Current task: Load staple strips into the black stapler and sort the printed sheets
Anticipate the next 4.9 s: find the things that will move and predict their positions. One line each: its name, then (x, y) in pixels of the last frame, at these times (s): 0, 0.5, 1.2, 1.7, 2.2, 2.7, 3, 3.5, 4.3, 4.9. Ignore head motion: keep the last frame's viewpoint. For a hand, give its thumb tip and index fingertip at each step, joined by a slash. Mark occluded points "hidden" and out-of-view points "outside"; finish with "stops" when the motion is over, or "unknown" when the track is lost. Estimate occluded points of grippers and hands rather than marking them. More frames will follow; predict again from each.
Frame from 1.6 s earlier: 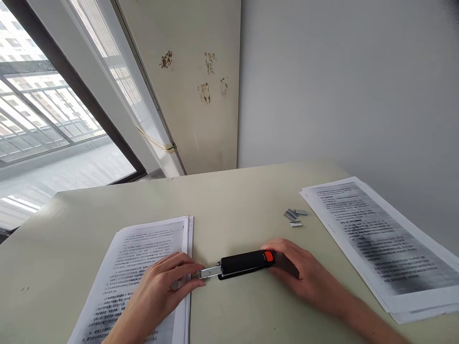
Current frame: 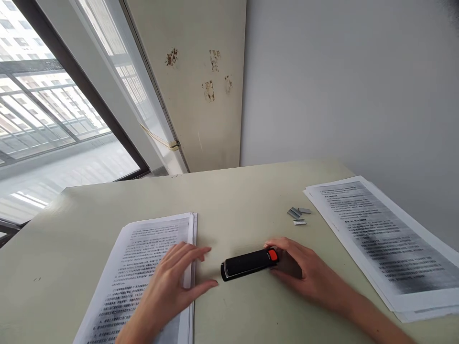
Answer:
left hand: (215, 276)/(210, 256) (202, 255)/(190, 270) stops

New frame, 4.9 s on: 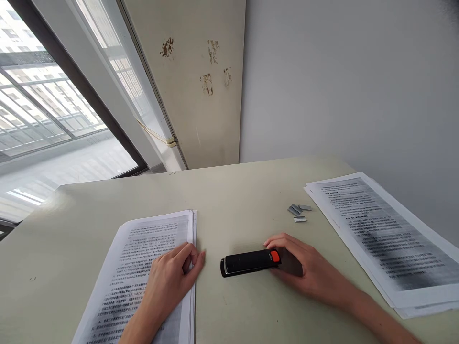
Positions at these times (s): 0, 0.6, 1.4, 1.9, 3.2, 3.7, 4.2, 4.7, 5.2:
black stapler with orange button: (250, 262) (250, 262) (250, 262) (250, 262) (250, 261) (244, 253) (173, 191) (172, 199) (173, 199)
left hand: (201, 253)/(189, 269) (201, 253)/(189, 269) (202, 254)/(189, 270) (222, 274)/(223, 261) (228, 273)/(228, 263) (240, 257)/(242, 243) (172, 191)/(171, 185) (171, 200)/(169, 192) (202, 252)/(193, 261)
right hand: (275, 267)/(268, 255) (276, 262)/(267, 254) (276, 251)/(269, 260) (269, 269)/(263, 256) (269, 268)/(263, 258) (274, 261)/(268, 236) (277, 250)/(268, 236) (276, 251)/(267, 239) (275, 254)/(269, 258)

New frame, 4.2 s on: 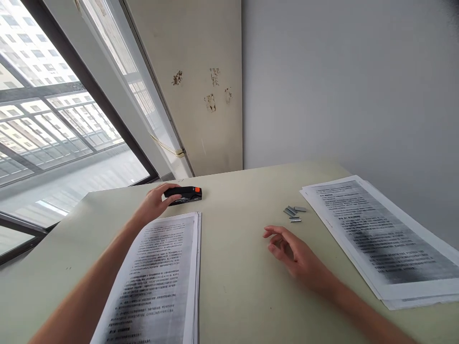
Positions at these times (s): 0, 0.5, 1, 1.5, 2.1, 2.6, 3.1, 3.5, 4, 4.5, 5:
left hand: (181, 194)/(180, 189) (180, 202)/(179, 196) (206, 246)/(198, 254) (205, 246)/(201, 255) (205, 246)/(200, 256) (204, 247)/(199, 256) (205, 246)/(200, 256) (204, 247)/(200, 256) (205, 246)/(200, 255) (178, 205)/(176, 195) (178, 202)/(177, 198)
right hand: (270, 244)/(264, 233) (270, 245)/(263, 236) (268, 248)/(264, 252) stops

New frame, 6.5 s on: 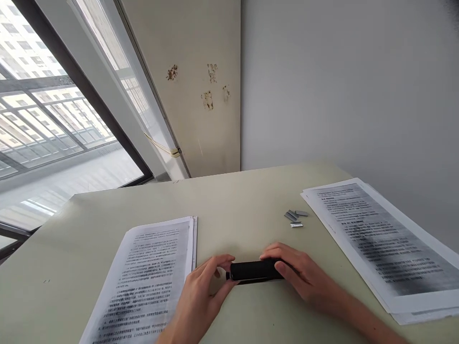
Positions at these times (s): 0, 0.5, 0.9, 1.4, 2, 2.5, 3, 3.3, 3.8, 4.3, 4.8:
black stapler with orange button: (256, 271) (255, 274) (255, 275) (255, 275) (254, 274) (266, 272) stops
silver staple strip: (297, 226) (297, 226) (297, 226) (297, 226) (297, 226) (297, 226) (298, 226) (296, 228) (295, 230) (293, 231) (276, 255)
left hand: (233, 278)/(233, 262) (231, 279)/(232, 273) (228, 279)/(231, 276) (222, 281)/(226, 276) (204, 288)/(208, 281) (208, 287)/(209, 276) (206, 283)/(209, 280) (204, 283)/(209, 280) (205, 282)/(209, 278) (204, 282)/(208, 278) (231, 291)/(239, 278)
right hand: (274, 265)/(262, 267) (276, 264)/(263, 268) (276, 265)/(262, 265) (270, 280)/(262, 267) (269, 279)/(262, 268) (288, 269)/(284, 261) (297, 229)/(297, 227) (294, 232)/(295, 230) (293, 233)/(295, 229) (293, 234)/(291, 235) (280, 254)/(272, 253)

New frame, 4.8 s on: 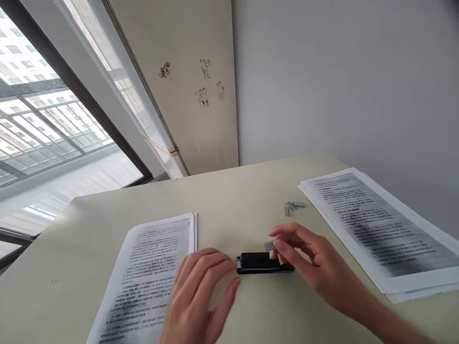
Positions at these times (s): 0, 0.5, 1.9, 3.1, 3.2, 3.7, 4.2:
silver staple strip: (273, 245) (244, 273) (228, 265) (231, 264) (231, 264) (230, 264) (235, 264)
left hand: (229, 279)/(237, 267) (231, 277)/(240, 268) (225, 265)/(228, 265) (230, 267)/(231, 265) (231, 270)/(230, 264) (217, 267)/(221, 265) (228, 266)/(231, 267)
right hand: (276, 242)/(269, 243) (260, 274)/(250, 265) (267, 262)/(256, 254) (267, 263)/(255, 256) (266, 264)/(255, 257) (261, 270)/(252, 261) (260, 273)/(258, 261)

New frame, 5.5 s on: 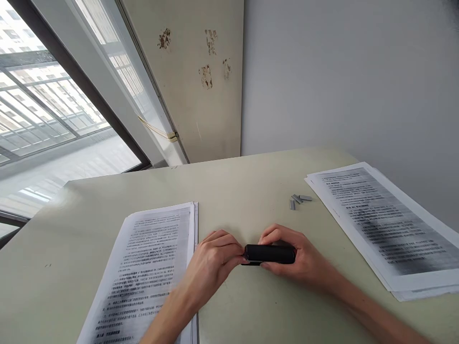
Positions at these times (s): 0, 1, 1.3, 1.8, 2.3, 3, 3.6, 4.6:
printed paper sheets: (145, 272) (145, 272) (145, 272) (145, 272) (145, 272) (145, 272) (145, 272) (136, 278)
left hand: (246, 255)/(247, 263) (247, 255)/(249, 262) (247, 254)/(250, 262) (248, 258)/(249, 261) (244, 267)/(244, 252) (198, 253)/(195, 225) (194, 252)/(196, 224) (181, 252)/(181, 224)

